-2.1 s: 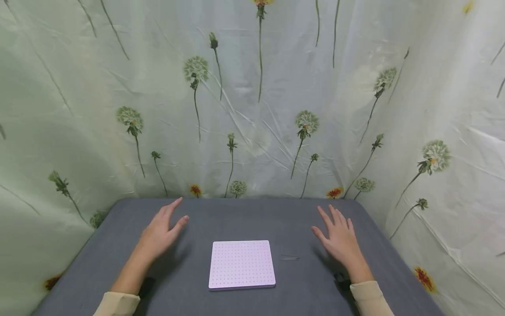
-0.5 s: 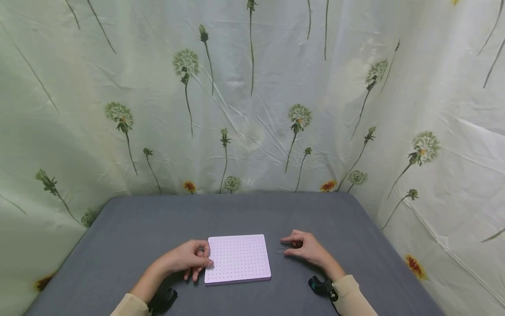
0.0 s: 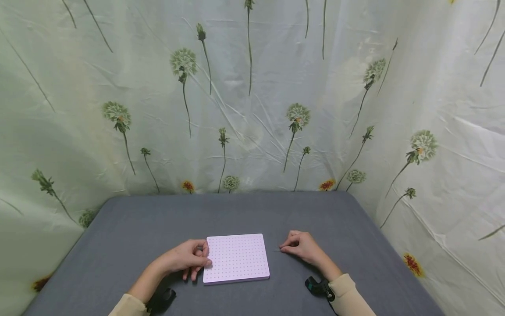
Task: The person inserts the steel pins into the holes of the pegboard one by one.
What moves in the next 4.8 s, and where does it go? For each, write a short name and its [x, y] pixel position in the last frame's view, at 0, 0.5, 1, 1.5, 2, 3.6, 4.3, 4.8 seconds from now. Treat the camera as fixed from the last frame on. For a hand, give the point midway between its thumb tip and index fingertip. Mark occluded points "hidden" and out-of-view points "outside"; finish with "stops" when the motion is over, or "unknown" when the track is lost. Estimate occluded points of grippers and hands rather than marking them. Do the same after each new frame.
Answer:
thin steel pin: hidden [281, 247] [284, 243] [282, 234] [272, 227] [246, 232] stops
right hand: [279, 251] [279, 250] [283, 244] [281, 237] [270, 226] [245, 232] [251, 228] [278, 230]

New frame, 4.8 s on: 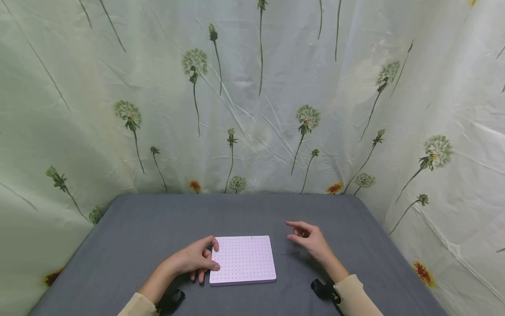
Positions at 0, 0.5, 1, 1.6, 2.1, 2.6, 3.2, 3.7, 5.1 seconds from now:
thin steel pin: hidden hidden hidden [287, 250] [292, 243] [292, 235] [272, 226] [261, 230] [255, 235]
right hand: [285, 232] [286, 250] [284, 254] [286, 252] [290, 243] [290, 236] [270, 225] [259, 229] [253, 235]

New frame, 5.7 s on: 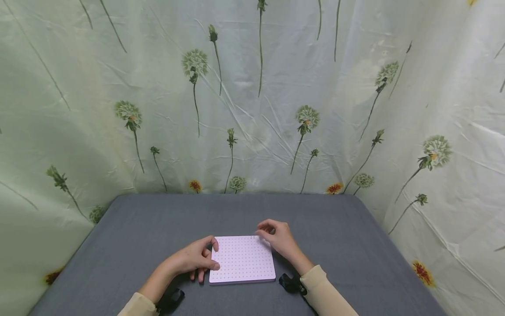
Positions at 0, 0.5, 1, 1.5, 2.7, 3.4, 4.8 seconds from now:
right hand: [255, 232] [280, 229] [289, 241] [285, 252] [286, 255] [288, 256] [288, 246]

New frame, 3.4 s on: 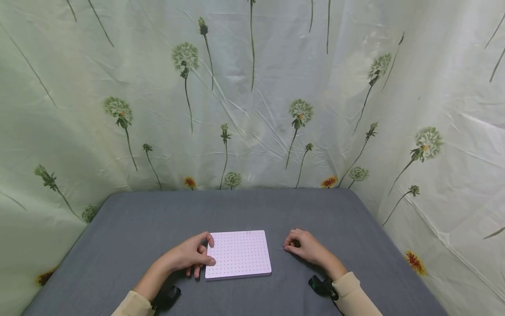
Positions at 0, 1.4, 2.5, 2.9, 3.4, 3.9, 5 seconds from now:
thin steel pin: [285, 247] [284, 238] [269, 223] [257, 224] [248, 230] stops
right hand: [283, 250] [284, 240] [269, 225] [257, 224] [248, 230] stops

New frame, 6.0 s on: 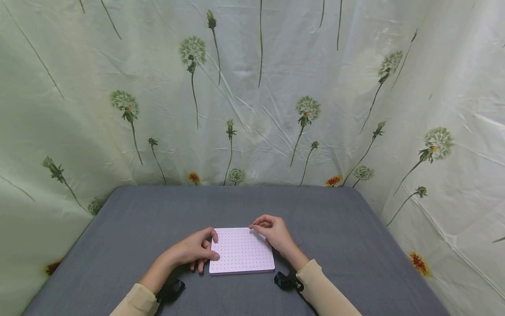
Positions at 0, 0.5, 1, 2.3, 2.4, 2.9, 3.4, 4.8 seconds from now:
thin steel pin: hidden hidden hidden hidden hidden hidden [287, 246] [288, 229]
right hand: [251, 228] [249, 230] [249, 231] [287, 235] [286, 239] [284, 249] [286, 249] [286, 231]

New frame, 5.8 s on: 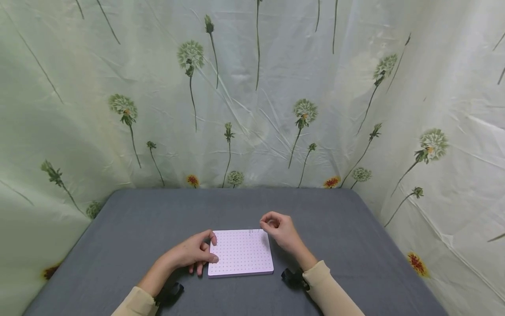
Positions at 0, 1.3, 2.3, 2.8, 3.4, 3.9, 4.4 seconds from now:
thin steel pin: [260, 225] [255, 231] stops
right hand: [258, 225] [253, 229] [253, 230] [252, 231] [279, 220] [292, 226] [287, 244]

